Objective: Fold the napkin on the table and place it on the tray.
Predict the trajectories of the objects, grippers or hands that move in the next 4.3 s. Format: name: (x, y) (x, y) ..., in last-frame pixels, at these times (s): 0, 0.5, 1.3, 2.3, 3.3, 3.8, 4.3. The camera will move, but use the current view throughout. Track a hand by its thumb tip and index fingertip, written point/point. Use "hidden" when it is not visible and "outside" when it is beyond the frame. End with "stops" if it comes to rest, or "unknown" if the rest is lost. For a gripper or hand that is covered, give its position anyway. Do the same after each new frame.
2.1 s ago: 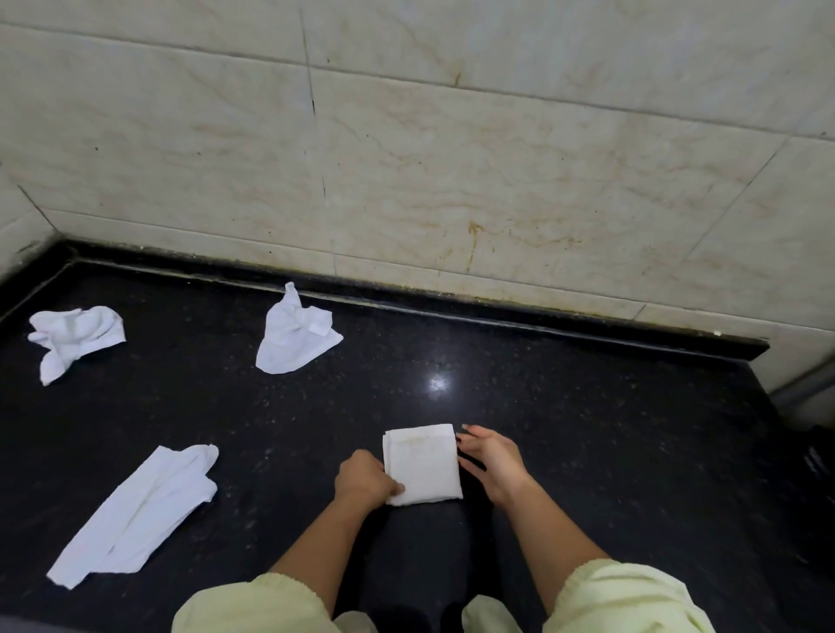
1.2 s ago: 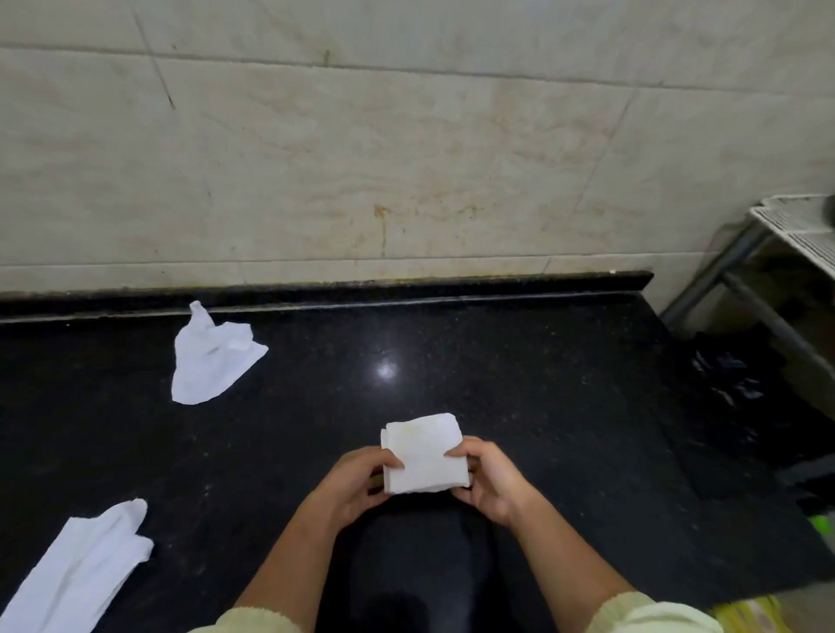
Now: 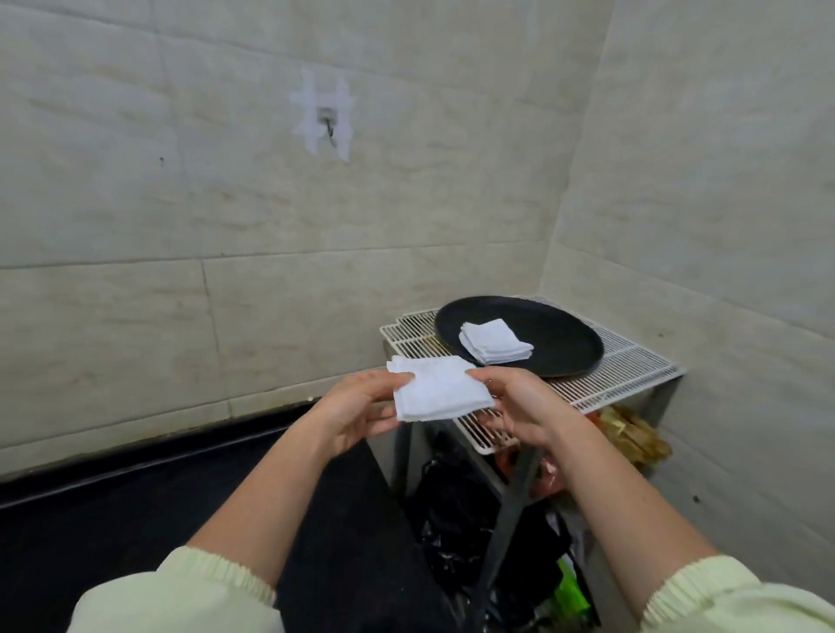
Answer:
white cloth napkin: (438, 388) (509, 317) (507, 322) (511, 327) hidden hidden hidden
left hand: (412, 378)/(412, 377) (489, 316)/(485, 316) (484, 329)/(473, 326) (296, 444)/(276, 441) outside outside outside
right hand: (468, 377)/(457, 374) (524, 315)/(519, 316) (513, 328)/(513, 333) (339, 430)/(334, 418) outside outside outside

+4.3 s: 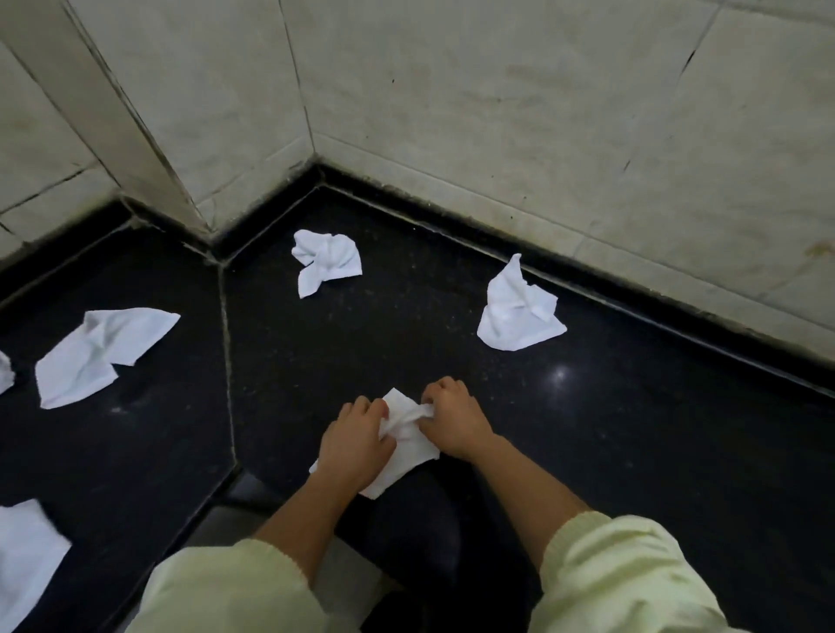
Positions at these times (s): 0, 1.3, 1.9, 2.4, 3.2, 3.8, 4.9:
white cloth napkin: (395, 441) (606, 389) (556, 474) (558, 455) stops
left hand: (391, 424)/(387, 405) (514, 354)/(516, 365) (473, 446)/(485, 452) (488, 404)/(492, 395) (495, 399)/(489, 375) (504, 442)/(479, 426) (480, 427)/(467, 418)
right hand: (424, 413)/(423, 400) (664, 420)/(660, 406) (614, 515)/(616, 514) (618, 461)/(636, 493) (626, 455)/(644, 468) (608, 485)/(607, 505) (616, 473)/(624, 478)

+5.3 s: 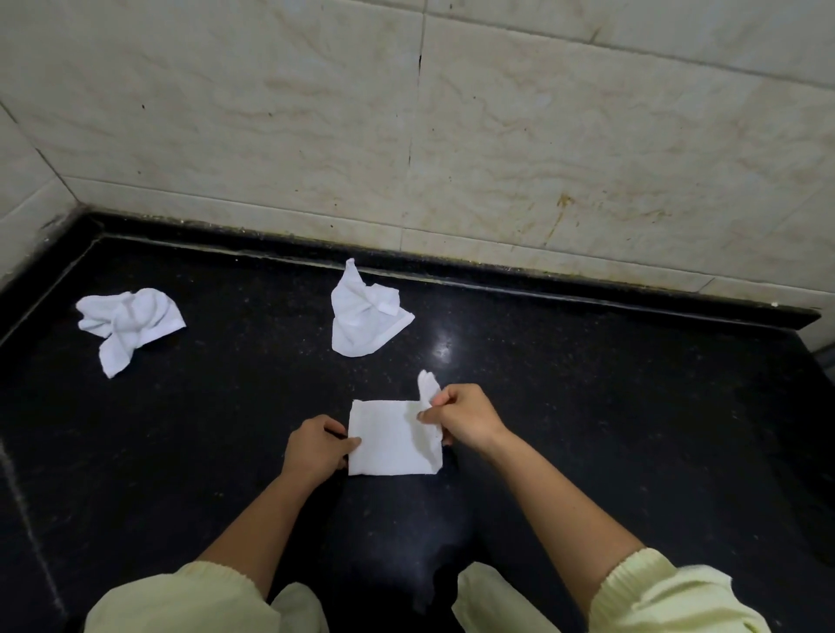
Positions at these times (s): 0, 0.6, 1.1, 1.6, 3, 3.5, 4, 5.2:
white cloth napkin: (397, 435) (380, 433) (380, 436) (385, 437) (588, 472) outside outside outside
left hand: (359, 442)/(346, 436) (357, 437)/(344, 434) (359, 420)/(342, 432) (359, 433)/(342, 448) (552, 467)/(559, 433) outside outside outside
right hand: (422, 415)/(436, 413) (370, 436)/(370, 436) (389, 427)/(384, 435) (427, 431)/(428, 433) (613, 447)/(595, 454) outside outside outside

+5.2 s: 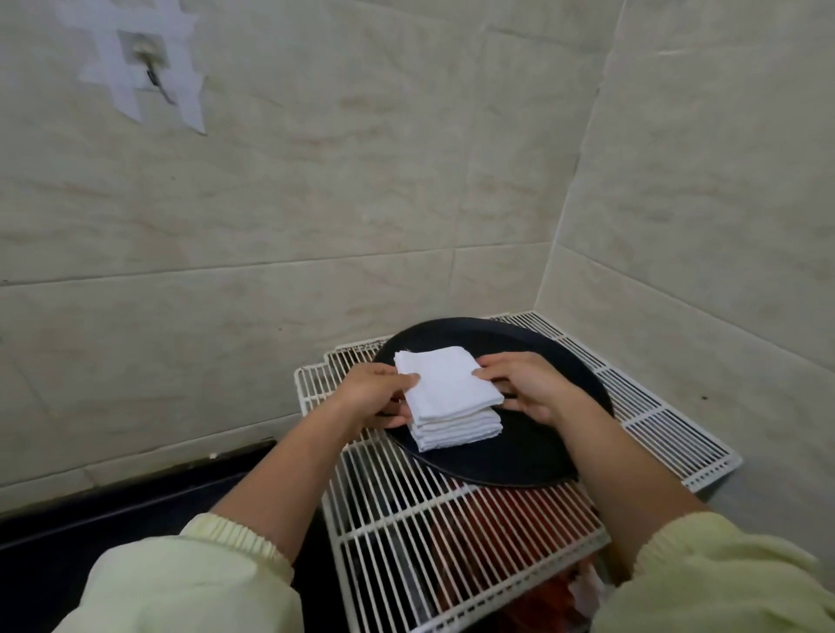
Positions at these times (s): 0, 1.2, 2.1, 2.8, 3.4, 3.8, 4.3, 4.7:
white cloth napkin: (446, 382) (447, 400) hidden hidden hidden hidden hidden hidden
left hand: (418, 377)/(416, 384) (200, 463)/(198, 464) unknown
right hand: (474, 376)/(470, 364) (268, 456)/(267, 437) outside outside outside outside unknown

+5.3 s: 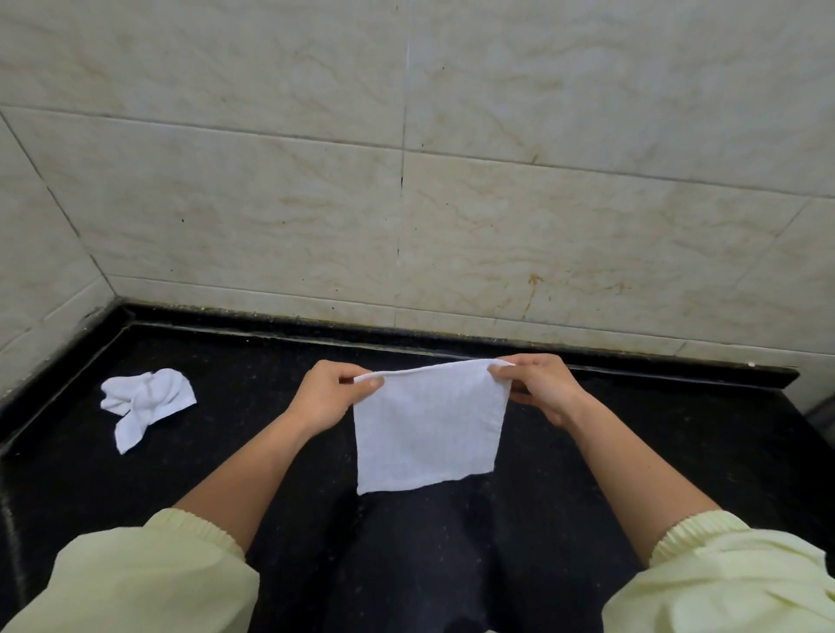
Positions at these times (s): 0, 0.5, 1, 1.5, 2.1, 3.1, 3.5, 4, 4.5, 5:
white cloth napkin: (429, 424) (434, 437) (425, 504) (421, 492) (420, 488) (419, 490) (417, 492) (415, 489) (385, 491) (381, 489)
left hand: (382, 380)/(386, 383) (373, 447)/(372, 449) (372, 519)/(368, 524) (358, 471)/(358, 474) (358, 460)/(346, 458) (362, 520)/(357, 499) (363, 521)/(357, 502) (359, 516)/(357, 501) (359, 509)/(356, 497) (340, 489)/(351, 492)
right hand: (491, 368)/(487, 368) (499, 428)/(496, 427) (485, 502)/(494, 507) (479, 458)/(488, 470) (480, 449)/(491, 456) (471, 510)/(497, 497) (470, 511)/(478, 509) (465, 475)/(472, 476) (379, 481)/(390, 479) (360, 504)/(356, 499)

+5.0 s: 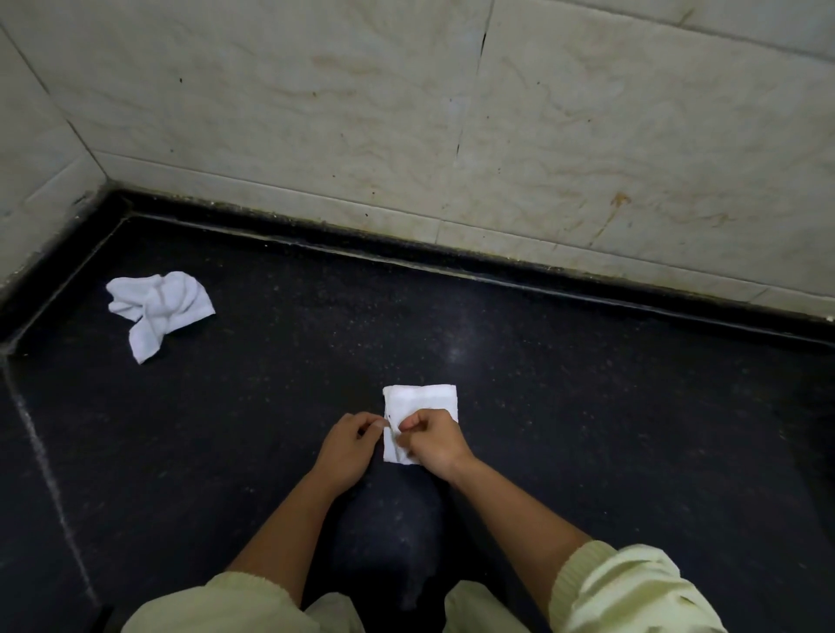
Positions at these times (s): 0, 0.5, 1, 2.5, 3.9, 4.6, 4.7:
white cloth napkin: (419, 420) (422, 424) (426, 426) outside outside outside outside
left hand: (377, 419)/(388, 422) (391, 417)/(388, 417) (398, 416)/(386, 439) outside outside outside outside
right hand: (399, 436)/(397, 433) (457, 417)/(444, 420) (465, 426)/(462, 429) outside outside outside outside

